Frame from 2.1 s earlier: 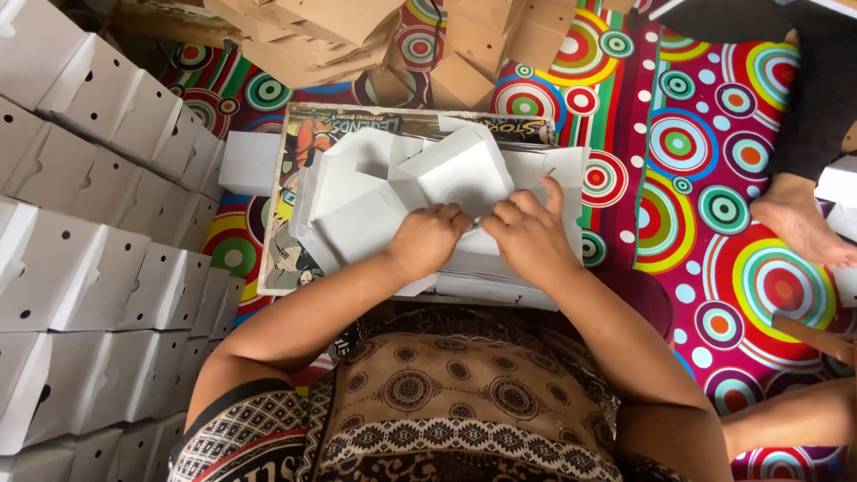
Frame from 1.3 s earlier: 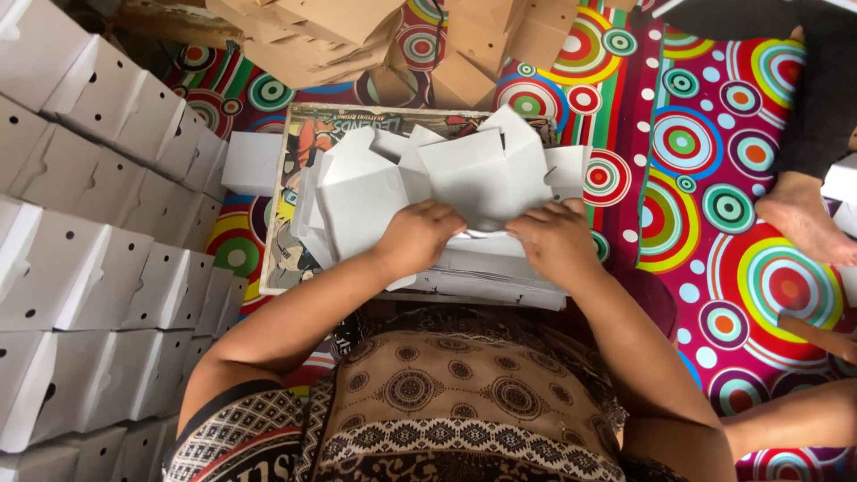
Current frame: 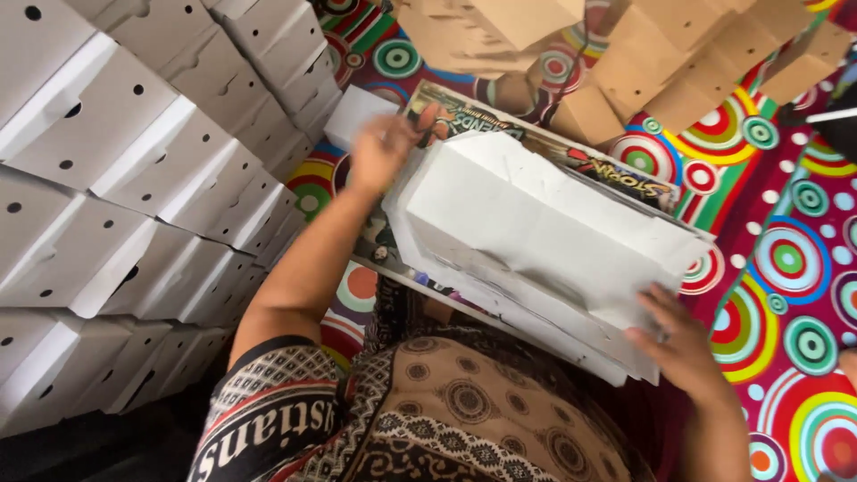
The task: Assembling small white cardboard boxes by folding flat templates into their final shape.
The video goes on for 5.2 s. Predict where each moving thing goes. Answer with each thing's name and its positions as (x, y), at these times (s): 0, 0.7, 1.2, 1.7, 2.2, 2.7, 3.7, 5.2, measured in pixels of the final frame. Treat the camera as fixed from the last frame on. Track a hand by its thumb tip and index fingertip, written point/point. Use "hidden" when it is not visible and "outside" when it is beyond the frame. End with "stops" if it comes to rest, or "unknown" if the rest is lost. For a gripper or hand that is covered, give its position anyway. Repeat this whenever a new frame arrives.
white cardboard box: (359, 118) (371, 114) (373, 104) (466, 103) (559, 224) (550, 271) (526, 240) (557, 231)
left hand: (403, 142)/(405, 132) (394, 149)/(357, 103) (382, 132)/(339, 98) (434, 155)/(446, 119) (489, 254)/(533, 222) (499, 298)/(544, 261) (495, 246)/(505, 195) (477, 206)/(533, 248)
right hand: (626, 334)/(635, 297) (636, 325)/(647, 305) (647, 322)/(659, 297) (601, 294)/(639, 242) (565, 287)/(600, 243) (570, 329)/(619, 246) (605, 273)/(616, 243) (635, 255)/(617, 250)

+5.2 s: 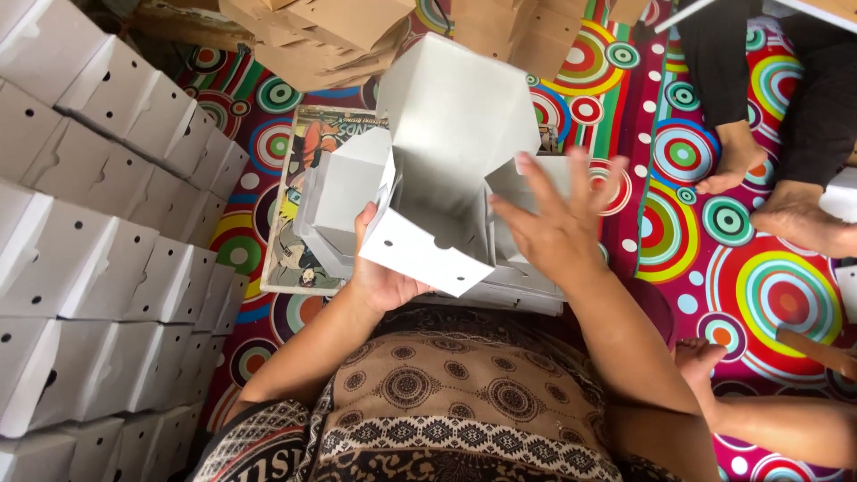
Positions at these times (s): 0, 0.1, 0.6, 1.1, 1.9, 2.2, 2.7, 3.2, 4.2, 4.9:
white cardboard box: (442, 201) (445, 206) (426, 198) (443, 163) (445, 182) (453, 183) (461, 185) (442, 205) stops
white cardboard box: hidden hidden hidden hidden hidden hidden hidden hidden outside (217, 104)
left hand: (366, 204)/(436, 223) (368, 206)/(437, 225) (349, 207)/(425, 210) (453, 239)/(464, 260) (440, 240)/(444, 237) (435, 234)/(442, 235) (433, 236)/(437, 239) (353, 220)/(360, 227) outside (239, 196)/(219, 163)
right hand: (514, 197)/(497, 198) (504, 198)/(497, 203) (494, 236)/(492, 235) (458, 226)/(461, 205) (484, 236)/(484, 240) (504, 234)/(503, 240) (512, 246)/(511, 247) (563, 248)/(550, 243) (531, 270)/(534, 223) (501, 235)/(500, 206)

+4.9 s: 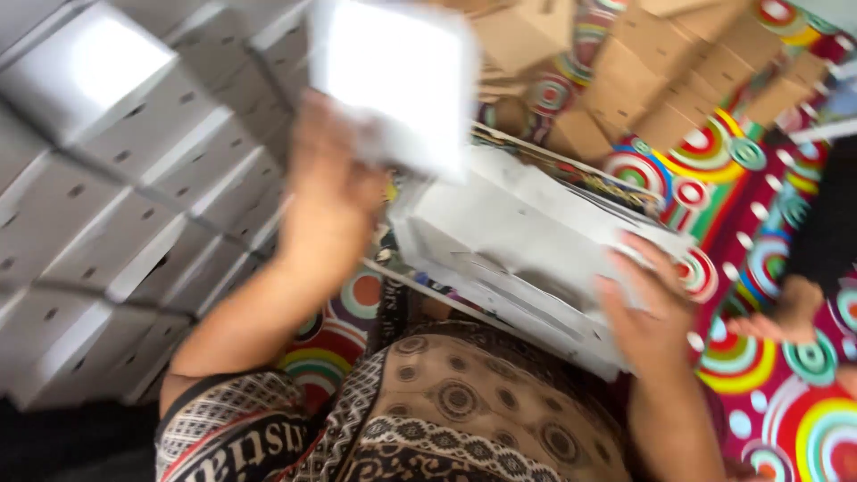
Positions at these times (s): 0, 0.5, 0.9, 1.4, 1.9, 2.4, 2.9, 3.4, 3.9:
white cardboard box: (395, 80) (541, 221) (542, 236) (558, 244) (568, 233) (553, 211) (547, 207) (580, 193) (546, 198)
left hand: (376, 167)/(379, 134) (539, 251)/(547, 243) (536, 272)/(499, 174) (537, 274)/(524, 173) (494, 237)/(505, 209) (472, 193)/(506, 201) (492, 231)/(489, 187) (559, 291)/(503, 209) (543, 289)/(551, 255)
right hand: (596, 281)/(608, 253) (547, 266)/(552, 245) (587, 258)/(581, 249) (617, 243)/(621, 234) (683, 245)/(708, 233) (603, 274)/(611, 277) (593, 269)/(605, 273) (577, 242)/(580, 223) (567, 281)/(563, 281)

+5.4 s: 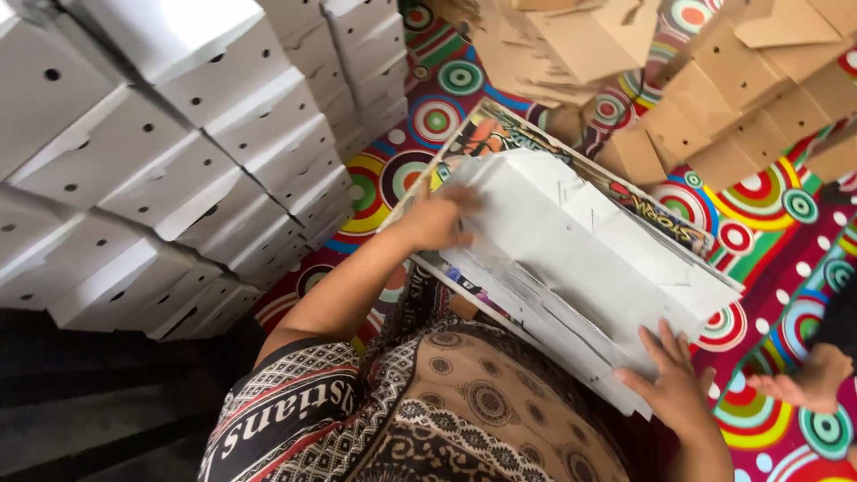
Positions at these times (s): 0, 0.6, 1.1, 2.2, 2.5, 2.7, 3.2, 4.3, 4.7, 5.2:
white cardboard box: (201, 47) (204, 32) (551, 203) (595, 250) (602, 238) (600, 236) (574, 198) (591, 240) stops
left hand: (470, 242)/(484, 206) (211, 94)/(208, 73) (528, 238)/(535, 229) (547, 238)/(566, 236) (550, 212)/(572, 230) (556, 226)/(571, 233) (554, 275)/(533, 207) (568, 276)/(560, 273) (550, 270)/(543, 271) (563, 285)/(560, 287)
right hand: (614, 375)/(639, 334) (616, 363)/(632, 330) (601, 303)/(611, 280) (732, 301)/(754, 285) (634, 305)/(634, 313) (618, 317)/(635, 307) (653, 322)/(669, 312) (625, 316)/(626, 317) (643, 338)/(648, 336) (602, 325)/(597, 323)

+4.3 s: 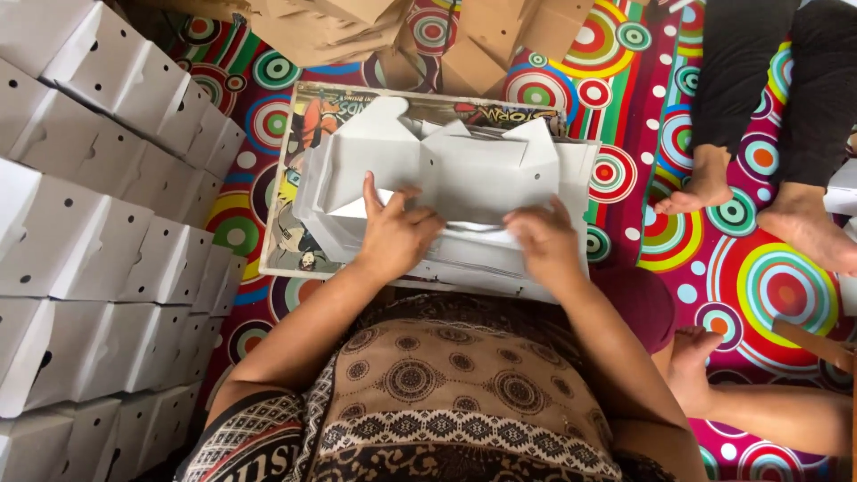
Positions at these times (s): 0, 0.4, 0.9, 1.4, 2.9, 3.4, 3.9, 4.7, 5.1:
white cardboard box: (455, 177) (457, 180) (457, 183) (451, 198) (451, 198) (451, 198) (451, 198) hidden hidden
white cardboard box: (47, 234) (47, 234) (47, 234) (47, 234) (68, 151) (447, 183) (454, 193) (445, 174) (452, 180)
left hand: (444, 223)/(438, 224) (429, 226)/(423, 230) (447, 232)/(444, 236) (369, 209)/(370, 207) (137, 227)/(120, 213) (441, 226)/(431, 207) (406, 246)/(412, 190) (373, 185)/(395, 172) (401, 212)/(416, 184)
right hand: (512, 228)/(513, 229) (541, 236)/(544, 232) (501, 246)/(496, 246) (561, 253)/(531, 250) (508, 237)/(505, 200) (458, 219)/(452, 202) (547, 182)/(539, 179) (497, 237)/(502, 238) (466, 234)/(476, 238)

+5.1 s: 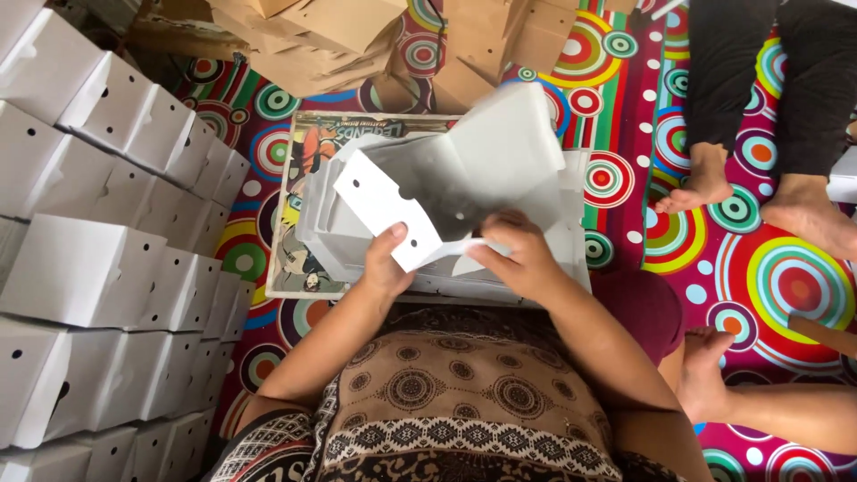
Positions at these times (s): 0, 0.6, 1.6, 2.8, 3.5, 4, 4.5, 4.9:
white cardboard box: (449, 194) (459, 139) (453, 186) (455, 207) (467, 198) stops
white cardboard box: (87, 272) (87, 272) (87, 272) (87, 272) (87, 272) (72, 272) (321, 188) (433, 191)
left hand: (400, 227)/(414, 199) (471, 293)/(402, 258) (434, 236)/(429, 236) (394, 254)/(399, 250) (353, 284)/(340, 243) (113, 299)/(99, 285) (303, 230)/(298, 221) (433, 232)/(431, 223)
right hand: (464, 246)/(474, 250) (457, 209)/(452, 198) (528, 229)/(525, 228) (535, 285)/(521, 261) (530, 276)/(534, 219) (523, 267)/(529, 219) (455, 243)/(453, 211) (444, 238)/(442, 217)

